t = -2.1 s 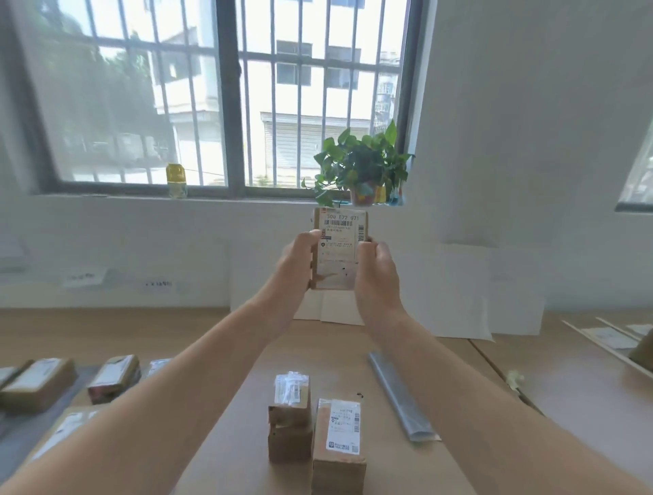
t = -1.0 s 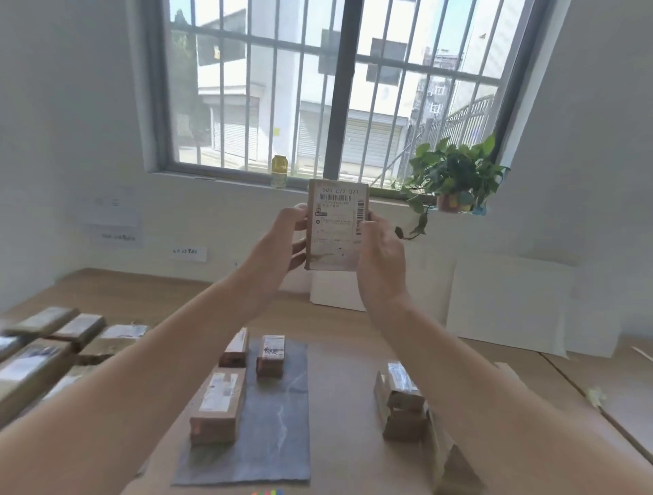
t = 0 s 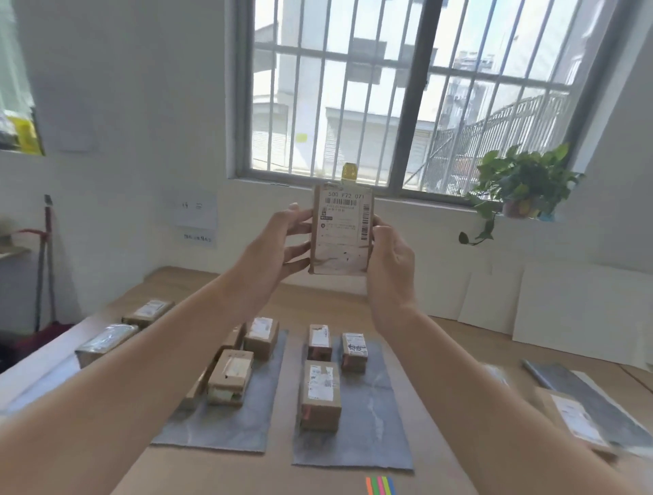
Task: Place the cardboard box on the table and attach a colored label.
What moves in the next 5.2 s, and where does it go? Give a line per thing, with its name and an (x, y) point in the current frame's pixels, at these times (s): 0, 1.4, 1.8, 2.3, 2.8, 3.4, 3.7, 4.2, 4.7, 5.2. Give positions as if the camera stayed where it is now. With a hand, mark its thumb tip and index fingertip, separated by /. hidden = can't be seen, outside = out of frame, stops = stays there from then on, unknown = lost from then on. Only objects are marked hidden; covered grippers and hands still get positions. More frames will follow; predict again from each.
small cardboard box with full-face shipping label: (342, 230) (270, 254) (266, 327) (261, 394) (246, 460) outside stops
left hand: (295, 207)/(323, 214) (225, 235)/(250, 240) (226, 310)/(245, 317) (226, 375)/(242, 382) (217, 436)/(232, 445) (204, 474)/(218, 482) (209, 457)/(213, 463) (275, 440)/(284, 445) (339, 456)/(347, 464) (350, 461)/(358, 472)
right hand: (378, 233)/(357, 217) (302, 256)/(277, 247) (296, 331)/(284, 322) (285, 394)/(273, 387) (272, 456)/(259, 453) outside/(244, 494) (264, 489)/(254, 487) (310, 475)/(301, 469) (367, 492)/(364, 483) outside/(368, 491)

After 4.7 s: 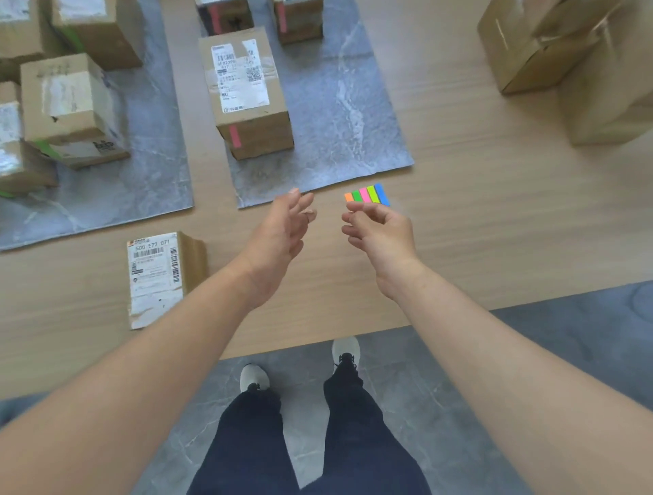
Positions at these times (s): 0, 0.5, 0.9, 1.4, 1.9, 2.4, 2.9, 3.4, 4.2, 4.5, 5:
orange sticky tab: (349, 198) (349, 198) (349, 198) (349, 198) (349, 198) (351, 196) (350, 201) (352, 199) (324, 174) (281, 202) (127, 278)
left hand: (298, 191)/(317, 193) (321, 185)/(337, 192) (313, 188)/(333, 197) (325, 217)/(330, 219) (333, 223)/(347, 211) (333, 225)/(351, 214) (328, 227)/(349, 215) (329, 225)/(352, 210) (321, 172)/(322, 182) (285, 202)/(282, 207) (129, 286)/(129, 293)
right hand: (354, 217)/(348, 207) (349, 218)/(354, 205) (348, 216)/(351, 205) (347, 213)/(352, 202) (350, 195)/(356, 197) (348, 193)/(354, 195) (351, 201)/(346, 199) (355, 201)/(353, 195) (330, 182)/(338, 172) (290, 213)/(298, 203) (214, 283)/(204, 272)

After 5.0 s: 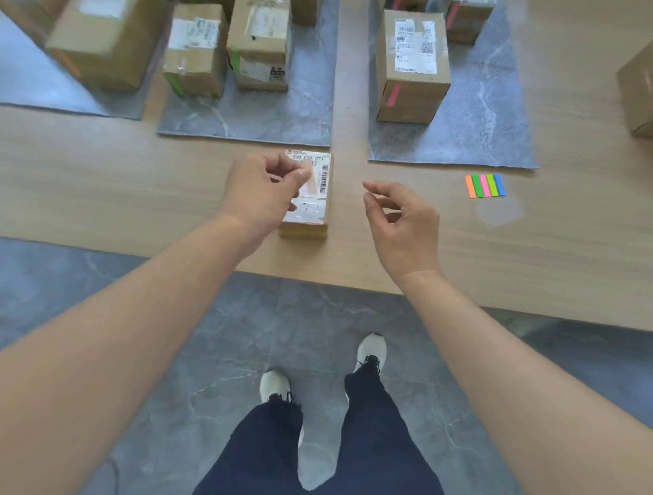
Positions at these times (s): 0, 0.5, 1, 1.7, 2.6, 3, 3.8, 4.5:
small cardboard box with full-face shipping label: (307, 194) (307, 194) (307, 194) (307, 194) (307, 194) (305, 196) outside outside
orange sticky tab: (306, 166) (258, 234) (272, 236) (271, 229) (278, 233) (282, 234) hidden hidden
left hand: (307, 173)/(304, 179) (264, 233)/(261, 234) (280, 232)/(279, 232) (282, 230)/(280, 236) (254, 235)/(273, 215) (251, 186)/(290, 198) unknown
right hand: (371, 197)/(365, 185) (298, 236)/(287, 208) (289, 229)/(290, 209) (288, 222)/(291, 208) (282, 225)/(288, 210) (335, 196)/(313, 203) outside outside

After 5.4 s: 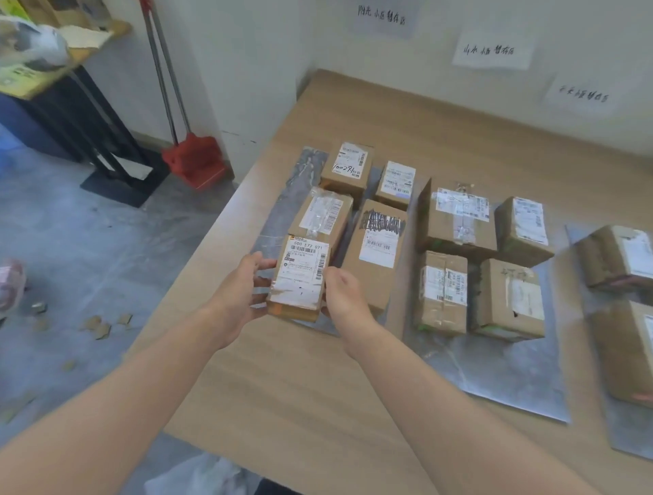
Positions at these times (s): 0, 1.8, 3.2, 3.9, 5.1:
small cardboard box with full-face shipping label: (300, 278) (299, 291) stops
orange sticky tab: (278, 309) (267, 368) hidden hidden hidden
left hand: (259, 256)/(282, 265) (474, 118)/(433, 129) unknown
right hand: (326, 273)/(315, 286) (554, 138)/(486, 164) unknown

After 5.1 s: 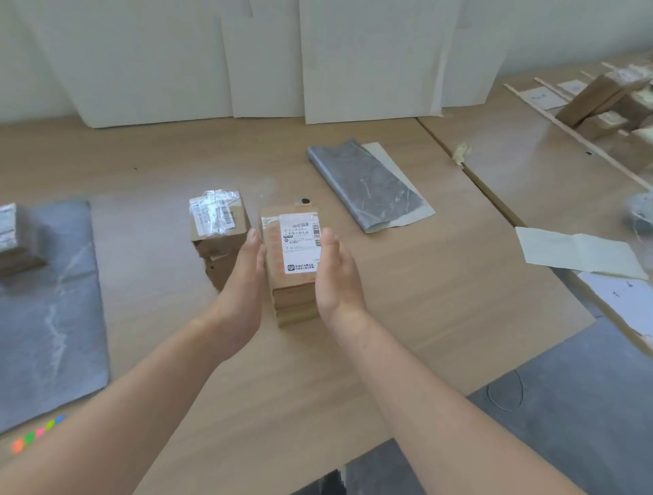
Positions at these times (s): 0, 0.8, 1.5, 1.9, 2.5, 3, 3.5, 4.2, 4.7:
larger cardboard box with orange print: (293, 253) (297, 221) outside hidden hidden hidden hidden hidden hidden
right hand: (322, 226)/(299, 236) (342, 209)/(323, 219) unknown

